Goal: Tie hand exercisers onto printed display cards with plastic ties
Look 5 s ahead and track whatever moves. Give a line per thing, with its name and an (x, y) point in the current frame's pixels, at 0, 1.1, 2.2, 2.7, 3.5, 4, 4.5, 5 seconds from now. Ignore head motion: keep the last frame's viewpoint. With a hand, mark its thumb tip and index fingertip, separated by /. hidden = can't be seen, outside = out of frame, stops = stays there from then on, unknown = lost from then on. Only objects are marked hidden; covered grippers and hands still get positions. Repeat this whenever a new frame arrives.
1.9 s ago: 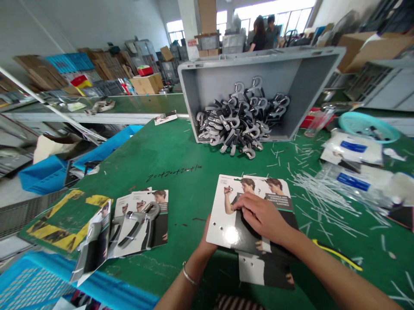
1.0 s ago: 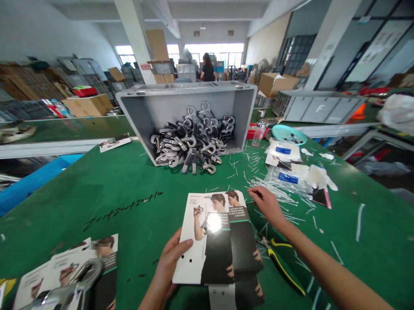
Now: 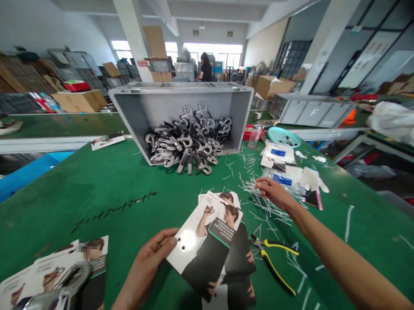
printed display card: (207, 245) (204, 251) (207, 249) (207, 253) (206, 252) (202, 235) (212, 230) (217, 237)
gray and black hand exerciser: hidden hidden hidden hidden hidden hidden (206, 165) (229, 184)
white plastic tie: (255, 183) (198, 210) (183, 228) (181, 233) (179, 240) (175, 235) (202, 251) (222, 261)
left hand: (177, 238)/(180, 229) (184, 235)/(187, 227) (181, 263)/(188, 260) (189, 238)/(194, 232) (182, 241)/(180, 229) (181, 225)/(183, 218) (197, 257)/(192, 239) (189, 213)/(189, 184)
right hand: (257, 183)/(255, 182) (198, 213)/(198, 217) (195, 226)/(191, 228) (193, 224)/(190, 227) (192, 236)/(191, 235) (225, 180)/(221, 179) (207, 174)/(208, 172) (231, 159)/(234, 169)

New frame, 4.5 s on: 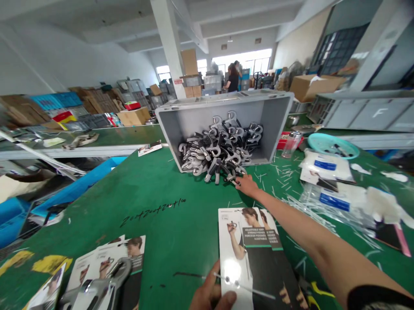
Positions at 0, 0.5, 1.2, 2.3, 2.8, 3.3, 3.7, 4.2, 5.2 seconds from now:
printed display card: (247, 258) (253, 267) stops
gray and black hand exerciser: (234, 177) (269, 208) (247, 263) (249, 265) (247, 264) (247, 263) (247, 264) (246, 264) (245, 267)
white plastic tie: (236, 283) (262, 306) stops
left hand: (229, 286)/(221, 259) (224, 237)/(225, 204) (236, 262)/(240, 251) (246, 240)/(247, 240) (245, 246)/(249, 249) (244, 248)/(249, 249) (246, 255)/(251, 255) (251, 259)/(250, 262) (250, 309)/(234, 275)
right hand: (235, 186)/(236, 183) (273, 179)/(275, 190) (257, 256)/(249, 228) (252, 265)/(251, 266) (253, 250)/(253, 255) (248, 263)/(249, 268) (250, 260)/(249, 266) (249, 260)/(251, 264) (256, 260)/(254, 263)

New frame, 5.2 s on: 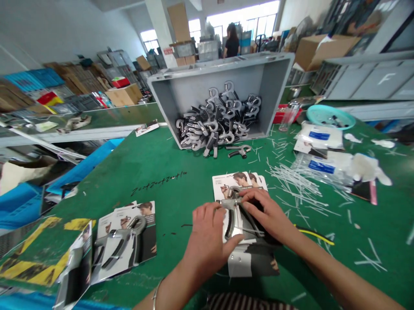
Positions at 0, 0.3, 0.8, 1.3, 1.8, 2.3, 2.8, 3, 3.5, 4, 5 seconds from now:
printed display card: (245, 213) (245, 213) (245, 213) (245, 213) (245, 213) (245, 213) (245, 213) (242, 206) (231, 216) (246, 217) (245, 218)
gray and black hand exerciser: (237, 209) (236, 206) (236, 207) (235, 206) (235, 207) (235, 206) (237, 205) (235, 202) (230, 211) (247, 216) (244, 216)
yellow-handled cutting pliers: (310, 236) (310, 236) (310, 236) (310, 236) (310, 236) (310, 236) (310, 236) (310, 236) (299, 237) (302, 227) (273, 235)
white plastic tie: (250, 231) (230, 227) (233, 219) (234, 221) (233, 221) (232, 221) (230, 222) hidden hidden hidden hidden
left hand: (240, 235)/(229, 216) (225, 230)/(223, 229) (230, 221)/(233, 217) (230, 220)/(231, 219) (230, 221)/(232, 221) (232, 224)/(233, 226) (233, 232)/(229, 216) (223, 225)/(223, 218) (217, 218)/(219, 208) (238, 220)/(235, 208) (232, 212)/(230, 205)
right hand: (246, 204)/(245, 206) (237, 236)/(239, 235) (239, 216)/(239, 215) (239, 221)/(243, 226) (237, 222)/(240, 226) (236, 223)/(237, 222) (238, 223)/(239, 227) (237, 226)/(235, 232) (303, 253)/(302, 229) (299, 235)/(288, 220) (282, 242)/(273, 237)

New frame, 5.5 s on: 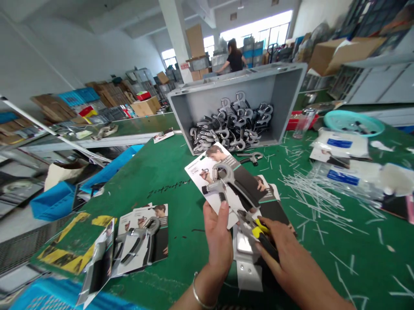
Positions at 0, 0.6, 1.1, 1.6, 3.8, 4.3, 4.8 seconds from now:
printed display card: (222, 184) (232, 190) (191, 189) (161, 221) stops
printed display card: (264, 212) (264, 212) (264, 212) (264, 212) hidden hidden (239, 217)
gray and black hand exerciser: (224, 183) (233, 188) (190, 189) (159, 222) stops
yellow-handled cutting pliers: (257, 230) (259, 230) (292, 245) (321, 259) stops
left hand: (224, 204)/(218, 193) (221, 202)/(222, 196) (187, 200)/(184, 199) (194, 212)/(191, 205) unknown
right hand: (257, 243)/(258, 221) (254, 242)/(250, 238) unknown

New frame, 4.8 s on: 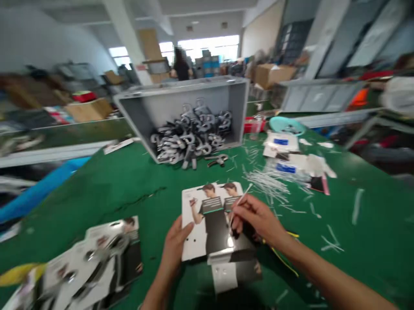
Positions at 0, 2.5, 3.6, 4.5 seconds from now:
printed display card: (206, 222) (201, 219) (204, 218) (219, 237)
white plastic tie: (240, 203) (196, 212) hidden hidden
right hand: (231, 208)/(232, 212) (205, 210)/(197, 215) (258, 192)/(258, 193) (259, 174)/(260, 179)

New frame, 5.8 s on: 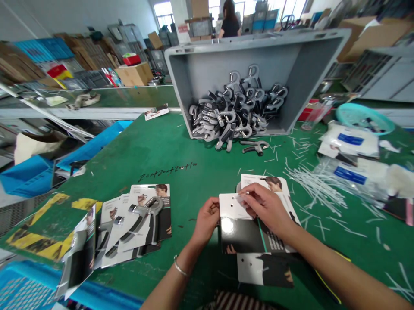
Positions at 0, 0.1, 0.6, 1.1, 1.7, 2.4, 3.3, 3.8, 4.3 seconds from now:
printed display card: (255, 224) (255, 224) (256, 224) (257, 225) (251, 209) (262, 215) (272, 222) stops
gray and black hand exerciser: (256, 147) (256, 147) (256, 147) (256, 147) (256, 147) (254, 151) (262, 209) (260, 213) (265, 215)
white plastic tie: (241, 197) (242, 197) (235, 198) (234, 206) (230, 217) (272, 239) (278, 245) stops
left hand: (227, 209)/(224, 206) (223, 215)/(224, 215) (227, 211)/(232, 209) (231, 212)/(226, 199) (227, 198)/(225, 190) (249, 227)/(239, 211) (248, 207)/(252, 198) (266, 201)/(270, 199) (268, 205)/(272, 205)
right hand: (244, 196)/(241, 197) (244, 196)/(241, 197) (239, 196)/(237, 197) (237, 206)/(233, 206) (279, 175)/(272, 172) (250, 150)/(251, 147) (286, 219)/(287, 220) (270, 216)/(268, 218) (276, 215)/(274, 220)

